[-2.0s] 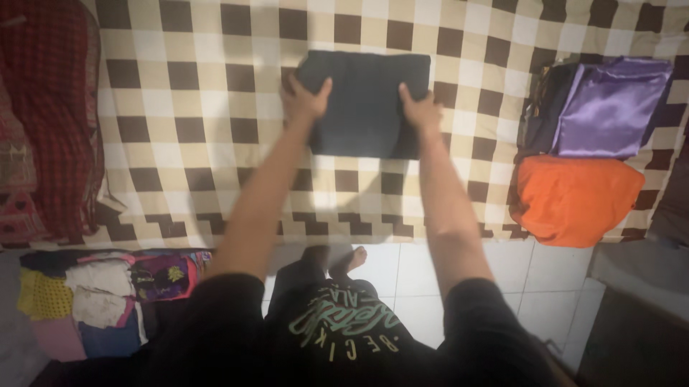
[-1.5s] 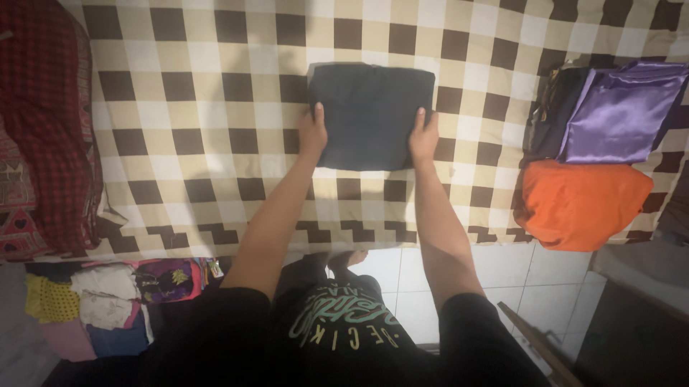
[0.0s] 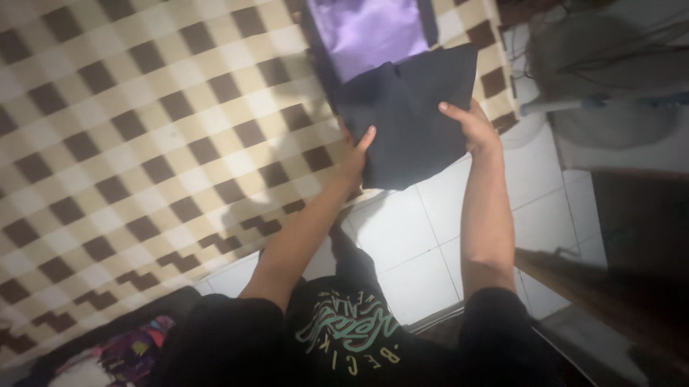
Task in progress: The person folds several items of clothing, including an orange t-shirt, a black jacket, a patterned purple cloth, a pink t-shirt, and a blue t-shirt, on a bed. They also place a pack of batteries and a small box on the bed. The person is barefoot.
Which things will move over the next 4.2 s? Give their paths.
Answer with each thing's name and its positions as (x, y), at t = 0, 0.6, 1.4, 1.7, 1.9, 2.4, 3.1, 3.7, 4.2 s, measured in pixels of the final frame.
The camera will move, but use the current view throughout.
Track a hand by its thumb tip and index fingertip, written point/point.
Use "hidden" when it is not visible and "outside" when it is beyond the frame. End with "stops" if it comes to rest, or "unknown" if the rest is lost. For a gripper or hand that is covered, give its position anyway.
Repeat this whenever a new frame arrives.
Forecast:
black collared jacket: (409, 116) (394, 124) stops
left hand: (371, 129)/(347, 116) (400, 144)/(384, 114) (395, 145)/(379, 112) (275, 204)/(253, 172) (148, 324)/(115, 291) outside outside outside outside
right hand: (441, 106)/(445, 91) (395, 125)/(414, 89) (389, 124)/(415, 91) (283, 185)/(270, 156) (143, 315)/(124, 276) outside outside outside outside

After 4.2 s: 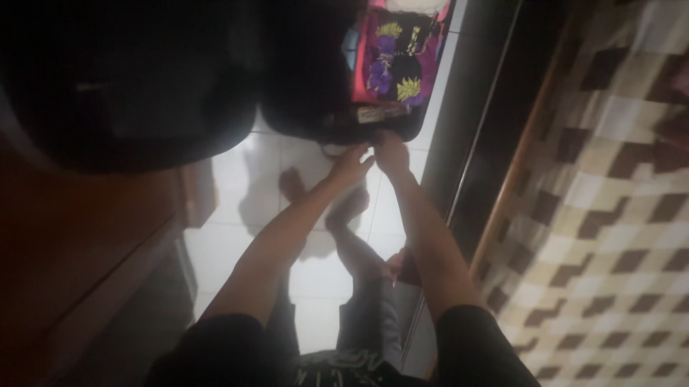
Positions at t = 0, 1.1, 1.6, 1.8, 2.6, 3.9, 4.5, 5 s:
green and blue plastic multipack: (382, 113) (374, 200) outside hidden outside outside outside outside
left hand: (374, 156)/(367, 141) (370, 215)/(370, 187) outside unknown
right hand: (379, 140)/(378, 127) (377, 213)/(376, 173) outside outside outside outside outside outside

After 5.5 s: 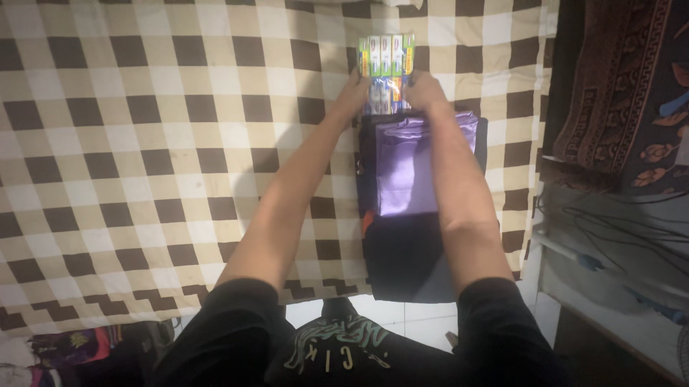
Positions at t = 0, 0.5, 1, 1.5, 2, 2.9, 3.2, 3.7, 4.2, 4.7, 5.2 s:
green and blue plastic multipack: (385, 73) (513, 140) stops
left hand: (369, 80)/(366, 69) (306, 136)/(312, 110) outside outside outside outside outside outside outside outside outside
right hand: (403, 86)/(410, 77) (326, 136)/(317, 112) outside outside outside outside outside outside outside outside outside

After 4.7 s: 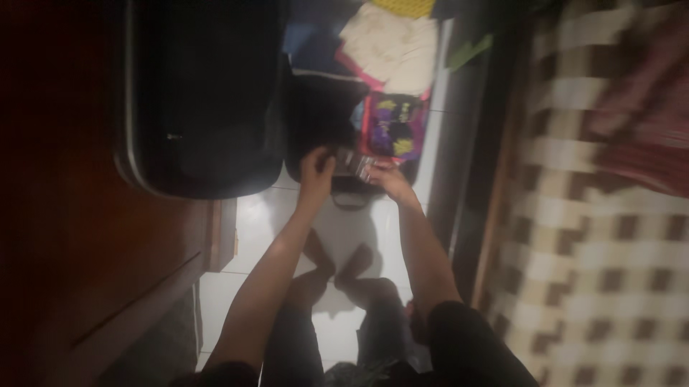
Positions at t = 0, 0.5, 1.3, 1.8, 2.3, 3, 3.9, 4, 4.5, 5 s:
dark tube with white label: (355, 163) hidden hidden hidden outside outside outside outside outside outside
left hand: (331, 160)/(322, 150) outside/(676, 290) outside outside outside outside outside outside outside outside
right hand: (370, 169)/(367, 167) outside/(657, 341) outside outside outside outside outside outside outside outside

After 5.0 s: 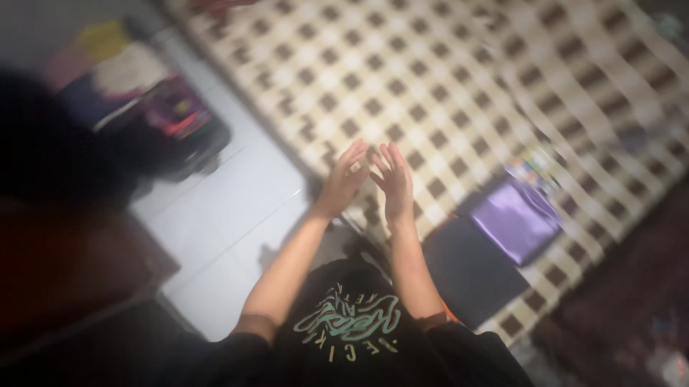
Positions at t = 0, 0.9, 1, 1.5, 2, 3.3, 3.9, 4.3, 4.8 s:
purple floral cloth: (174, 109) (174, 109) (174, 109) (174, 109) (174, 109) (174, 109) (174, 109) (174, 109) (103, 167)
dark navy garment: hidden outside outside outside outside (6, 120) (2, 137) (1, 146) outside
bright pink t-shirt: hidden (96, 116) (96, 116) (96, 116) (96, 116) (96, 116) (96, 116) (96, 116) (19, 142)
left hand: (366, 172)/(359, 143) (62, 203)/(55, 187) (42, 196)/(31, 181) (6, 150)/(14, 140) outside/(0, 130) (50, 157)/(50, 152) (34, 165)/(35, 164) (35, 160)/(15, 168) (61, 163)/(51, 157)
right hand: (399, 161)/(391, 144) (50, 195)/(52, 185) (30, 192)/(28, 180) (2, 146)/(2, 139) outside (62, 148)/(57, 140) (75, 131)/(77, 129) (57, 165)/(53, 160) (72, 146)/(91, 137)

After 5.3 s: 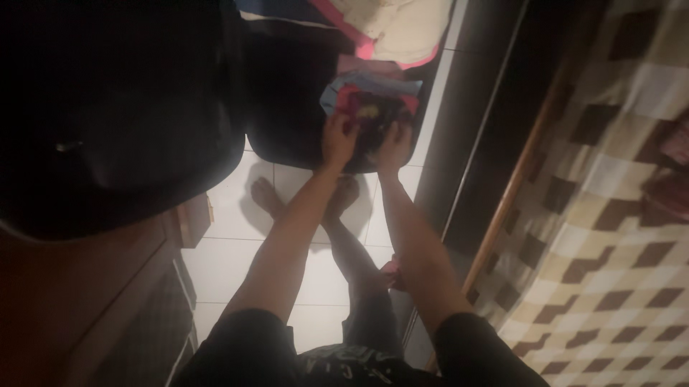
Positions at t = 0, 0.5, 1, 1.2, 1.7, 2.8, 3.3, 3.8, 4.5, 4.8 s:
bright pink t-shirt: (364, 104) outside hidden hidden hidden hidden hidden hidden hidden hidden
left hand: (359, 127)/(347, 112) (459, 250)/(454, 202) unknown
right hand: (394, 124)/(403, 120) (459, 282)/(467, 263) unknown

